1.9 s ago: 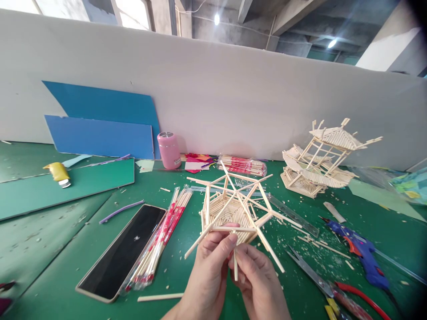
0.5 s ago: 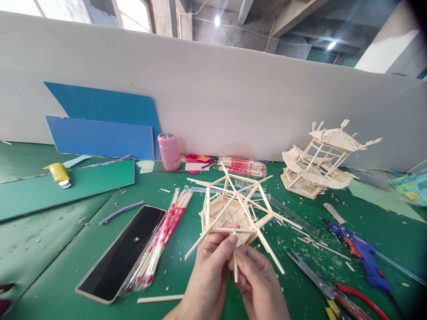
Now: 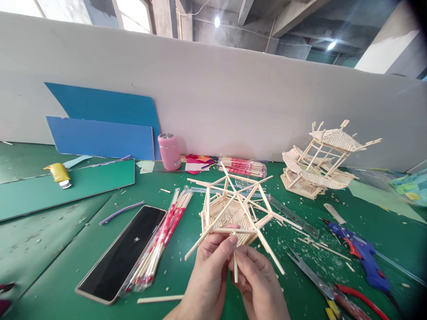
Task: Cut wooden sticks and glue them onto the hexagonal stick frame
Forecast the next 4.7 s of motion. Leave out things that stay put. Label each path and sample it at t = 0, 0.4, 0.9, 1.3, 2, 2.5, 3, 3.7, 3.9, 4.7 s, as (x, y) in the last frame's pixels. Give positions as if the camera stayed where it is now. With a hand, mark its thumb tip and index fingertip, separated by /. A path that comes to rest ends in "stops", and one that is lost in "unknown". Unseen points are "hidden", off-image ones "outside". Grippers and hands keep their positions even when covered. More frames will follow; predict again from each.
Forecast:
left hand: (239, 238)/(238, 232) (239, 236)/(237, 231) (238, 237)/(237, 231) (239, 235)/(238, 230) (238, 237)/(237, 231) (238, 235)/(237, 230) (239, 236)/(237, 231) (239, 237)/(237, 232) (238, 235)/(237, 231) (232, 236)/(231, 259)

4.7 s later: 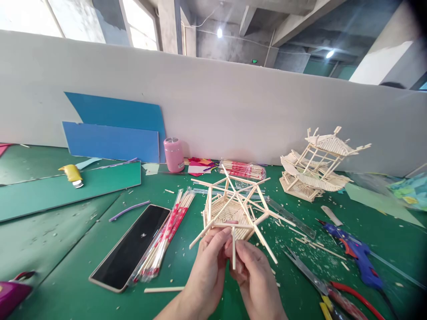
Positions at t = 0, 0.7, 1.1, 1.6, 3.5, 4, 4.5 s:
hexagonal wooden stick frame: (232, 207) (231, 217) (233, 215) (232, 204) (226, 195) stops
left hand: (231, 229)/(230, 248) (207, 245)/(208, 237) (216, 233)/(220, 240) (241, 226)/(238, 245) (244, 213)/(234, 228) stops
right hand: (239, 241)/(233, 259) (252, 256)/(258, 245) (245, 241)/(243, 235) (256, 218)/(252, 217) (300, 170)/(299, 169) unknown

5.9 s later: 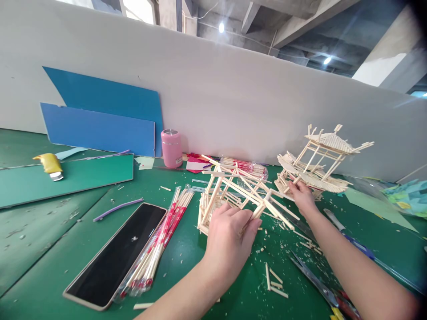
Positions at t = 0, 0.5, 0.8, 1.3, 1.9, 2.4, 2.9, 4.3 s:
hexagonal wooden stick frame: (234, 195) (234, 195) (235, 196) (235, 199) (233, 206) (235, 211) (235, 206) (237, 200)
left hand: (255, 219)/(248, 238) (255, 219)/(249, 238) (255, 220)/(250, 238) (259, 223)/(254, 238) (254, 243)/(258, 239) (209, 236)/(212, 227) unknown

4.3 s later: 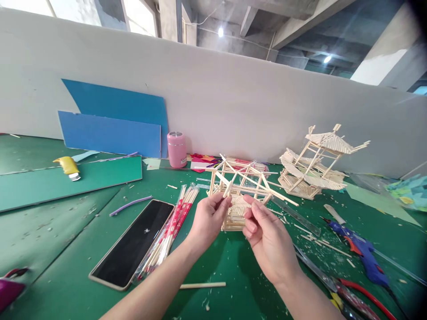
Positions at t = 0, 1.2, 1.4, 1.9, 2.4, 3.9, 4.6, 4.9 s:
left hand: (231, 199)/(234, 206) (230, 193)/(234, 204) (231, 190)/(234, 200) (230, 187)/(233, 199) (228, 192)/(232, 202) (210, 268)/(211, 275) (195, 277)/(198, 286) (197, 275)/(195, 285)
right hand: (254, 204)/(248, 195) (263, 204)/(261, 197) (258, 200)/(254, 196) (258, 198)/(253, 194) (257, 204)/(251, 199) (265, 261)/(259, 264) (247, 271)/(247, 275) (245, 276)/(245, 282)

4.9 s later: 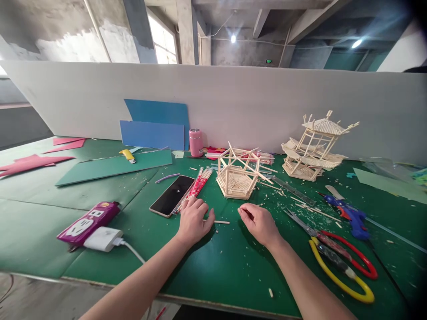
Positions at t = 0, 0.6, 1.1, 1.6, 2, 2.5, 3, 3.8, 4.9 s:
left hand: (209, 210)/(208, 217) (189, 196)/(186, 202) (193, 193)/(187, 198) (182, 193)/(181, 200) (184, 193)/(183, 201) (207, 205)/(216, 197) (238, 215)/(248, 217) (240, 216)/(246, 221) (227, 207)/(234, 196)
right hand: (240, 212)/(240, 218) (235, 215)/(233, 221) (236, 215)/(234, 222) (232, 217)/(227, 218) (221, 220)/(220, 224) (227, 203)/(224, 204) (235, 193)/(233, 194) (232, 199)/(235, 202) (297, 176)/(297, 178)

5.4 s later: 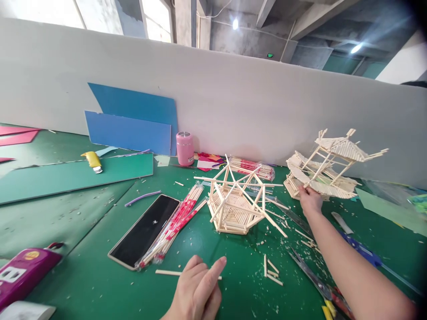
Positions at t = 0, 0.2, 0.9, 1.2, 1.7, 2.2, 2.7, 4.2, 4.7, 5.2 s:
two-tier wooden stick pavilion: (326, 169) (330, 166) (330, 165) (335, 166) (337, 166) (341, 169) (329, 166) hidden (328, 167) (323, 174)
left hand: (212, 279)/(227, 259) (213, 281)/(228, 261) (214, 279)/(229, 261) (215, 278)/(229, 260) (214, 277)/(229, 259) (215, 277)/(228, 260) (214, 277)/(228, 258) (213, 276)/(228, 259) (212, 275)/(228, 258) (204, 267)/(216, 248)
right hand: (300, 185)/(302, 183) (308, 183)/(310, 181) (334, 179)/(332, 178) (339, 181)/(338, 180) (333, 182)/(332, 181) (328, 181)/(327, 179) (307, 182)/(308, 180) unknown

